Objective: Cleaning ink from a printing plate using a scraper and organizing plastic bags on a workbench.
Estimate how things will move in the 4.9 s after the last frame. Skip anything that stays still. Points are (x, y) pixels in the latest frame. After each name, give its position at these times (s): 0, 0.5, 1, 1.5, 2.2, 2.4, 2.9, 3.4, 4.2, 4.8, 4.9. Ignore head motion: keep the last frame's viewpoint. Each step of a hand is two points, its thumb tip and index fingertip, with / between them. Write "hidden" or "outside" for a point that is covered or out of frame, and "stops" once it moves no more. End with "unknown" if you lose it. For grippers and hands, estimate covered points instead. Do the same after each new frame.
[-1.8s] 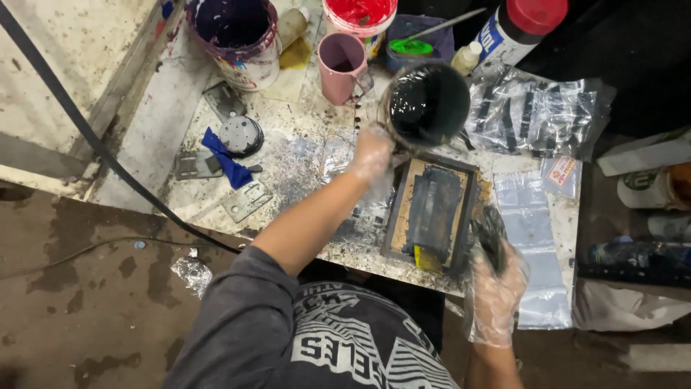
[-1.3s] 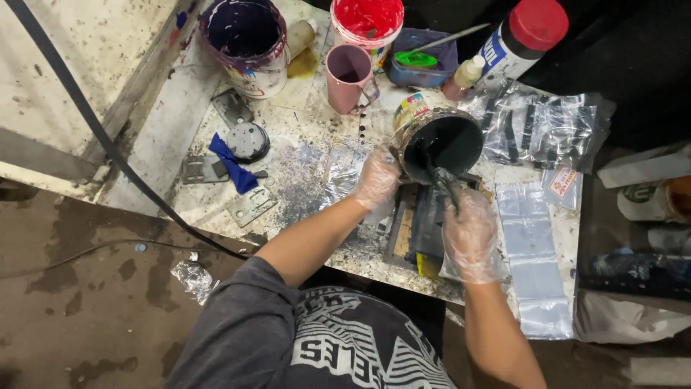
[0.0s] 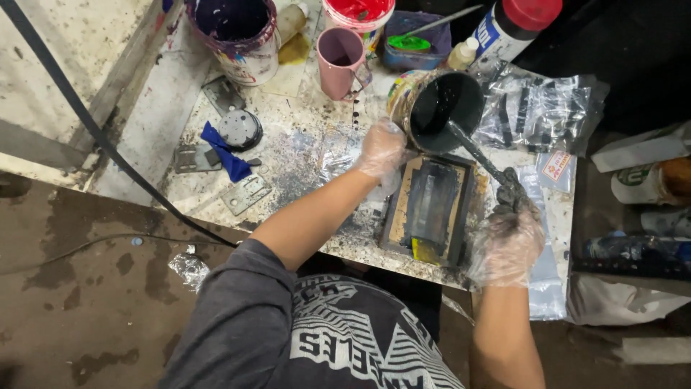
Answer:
paint-stained bucket of black ink: (436, 110) (427, 84) (432, 81) (433, 84) (435, 85) (435, 87) (435, 89) (440, 100) (433, 71) (419, 92) (419, 92)
ink-coated stirring stick: (480, 157) (466, 204) (463, 203) (461, 202) (461, 200) (462, 200) (464, 204) (481, 159) (460, 72) stops
small yellow scraper: (424, 251) (424, 251) (424, 251) (424, 251) (424, 251) (424, 251) (424, 251) (424, 251) (424, 251) (452, 202) (454, 190)
left hand: (416, 152)/(405, 141) (392, 120)/(392, 128) (383, 113)/(387, 118) (385, 121)/(385, 122) (387, 119)/(388, 122) (385, 122)/(386, 123) (384, 120)/(385, 122) (388, 114)/(381, 124) (397, 105)/(395, 107) (404, 211)/(391, 168) (390, 222)/(388, 184)
right hand: (521, 208)/(521, 205) (503, 233)/(505, 231) (498, 246)/(514, 236) (499, 237)/(509, 235) (500, 239)/(513, 232) (508, 239)/(514, 237) (511, 244)/(519, 243) (530, 201)/(521, 187) (436, 231)/(442, 214) (446, 216)/(451, 205) (454, 205)/(456, 195)

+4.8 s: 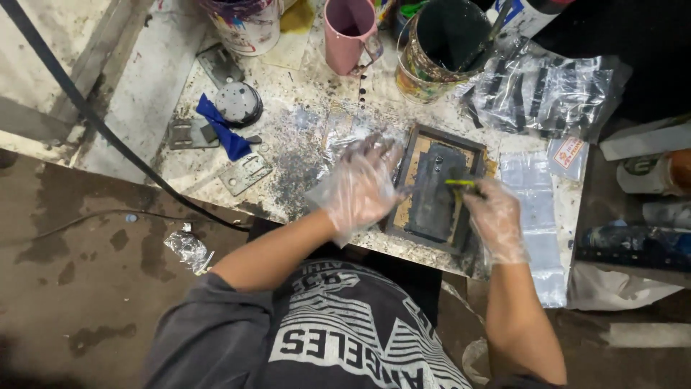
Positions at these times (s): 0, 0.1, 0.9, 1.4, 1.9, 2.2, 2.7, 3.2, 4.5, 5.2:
small yellow scraper: (461, 185) (463, 172) (445, 160) (441, 172) (443, 171) (446, 161) (443, 161) (439, 160) (434, 218) (435, 190)
left hand: (415, 193)/(403, 146) (399, 204)/(398, 164) (387, 223)/(394, 209) (390, 225)/(390, 210) (389, 221)/(390, 207) (390, 220)/(390, 205) (395, 215)/(389, 200) (400, 222)/(393, 214) (407, 222)/(406, 203) (409, 221)/(405, 201)
right hand: (454, 199)/(460, 188) (462, 187)/(466, 177) (454, 169)/(457, 163) (451, 178)/(452, 175) (453, 181)/(456, 177) (454, 171)/(458, 167) (448, 165)/(457, 167) (448, 166)/(453, 170) (447, 229)/(442, 219) (443, 195)/(444, 196)

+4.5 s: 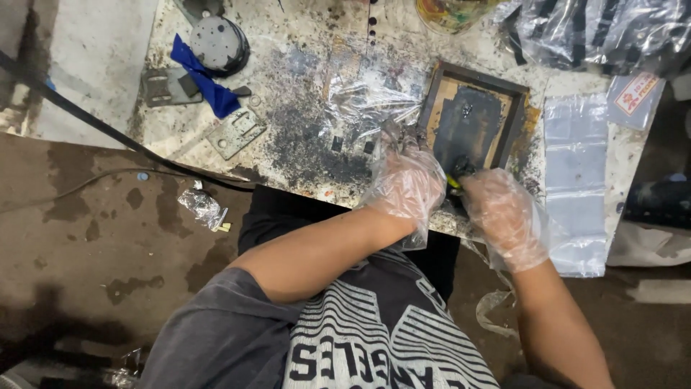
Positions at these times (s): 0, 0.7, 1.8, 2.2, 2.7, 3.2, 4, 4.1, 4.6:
small yellow scraper: (455, 184) (457, 151) (469, 147) (460, 142) (453, 188) (470, 128) (453, 178) (454, 185) (448, 196)
right hand: (468, 197)/(463, 185) (466, 156)/(468, 157) (477, 161)/(480, 151) (468, 149)/(468, 148) (470, 196)/(461, 192) (478, 143)/(480, 139) (462, 184)/(464, 183) (464, 195)/(463, 193) (459, 219)/(460, 201)

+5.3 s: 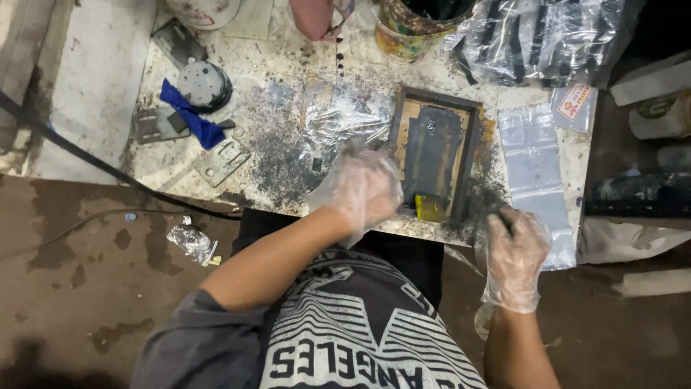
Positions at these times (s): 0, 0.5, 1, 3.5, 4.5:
small yellow scraper: (430, 207) (430, 207) (430, 207) (430, 207) (379, 179)
wooden screen printing frame: (433, 157) (424, 155) (427, 155) (377, 139) (384, 132)
left hand: (385, 210)/(375, 205) (384, 184)/(370, 184) (376, 195)/(368, 197) (343, 173)/(323, 187) (336, 180)/(336, 138)
right hand: (483, 218)/(492, 211) (475, 184)/(468, 174) (469, 194)/(467, 190) (480, 194)/(481, 177) (392, 191)/(388, 178)

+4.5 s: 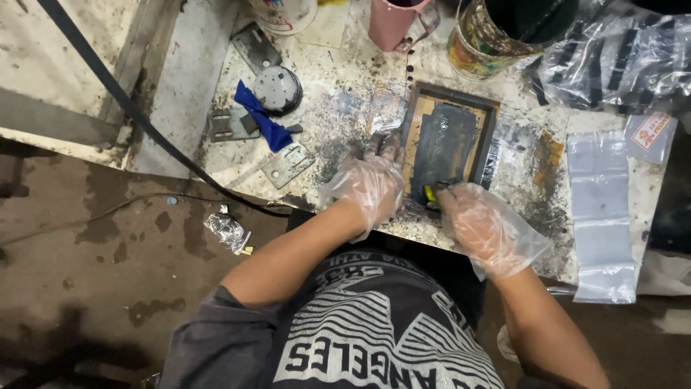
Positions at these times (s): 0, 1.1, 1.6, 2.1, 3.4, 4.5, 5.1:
small yellow scraper: (432, 193) (447, 132) (437, 184) (459, 131) (445, 162) (442, 156) (459, 122)
left hand: (397, 194)/(400, 151) (390, 189)/(386, 166) (392, 192)/(395, 163) (397, 190)/(396, 173) (407, 185)/(407, 160) (397, 184)/(403, 160) (416, 181)/(412, 155)
right hand: (449, 209)/(445, 195) (461, 144)/(462, 148) (454, 200)/(451, 197) (470, 144)/(473, 142) (457, 172)/(459, 176) (461, 158)/(457, 159) (471, 133)/(475, 133)

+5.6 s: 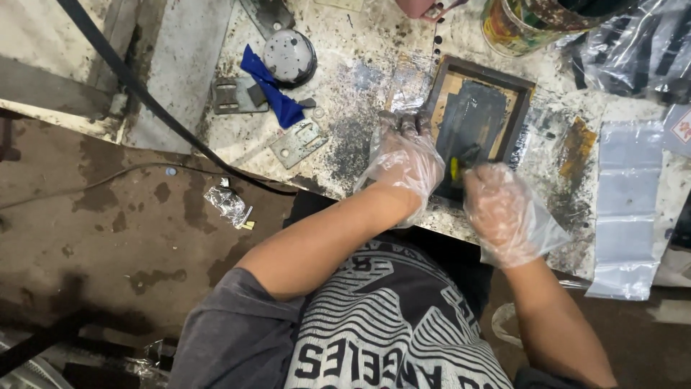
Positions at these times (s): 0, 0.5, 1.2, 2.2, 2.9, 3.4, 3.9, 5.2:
small yellow scraper: (456, 169) (475, 133) (467, 145) (460, 135) (448, 190) (462, 125) (448, 184) (444, 194)
left hand: (420, 170)/(424, 143) (414, 166)/(429, 145) (416, 171)/(413, 158) (421, 160)/(425, 141) stops
right hand: (471, 185)/(473, 187) (487, 137)/(480, 149) (489, 160)/(485, 164) (472, 134)/(476, 150) (471, 208)/(466, 201) (481, 138)/(478, 136) (465, 198)/(466, 195) (464, 215)/(462, 205)

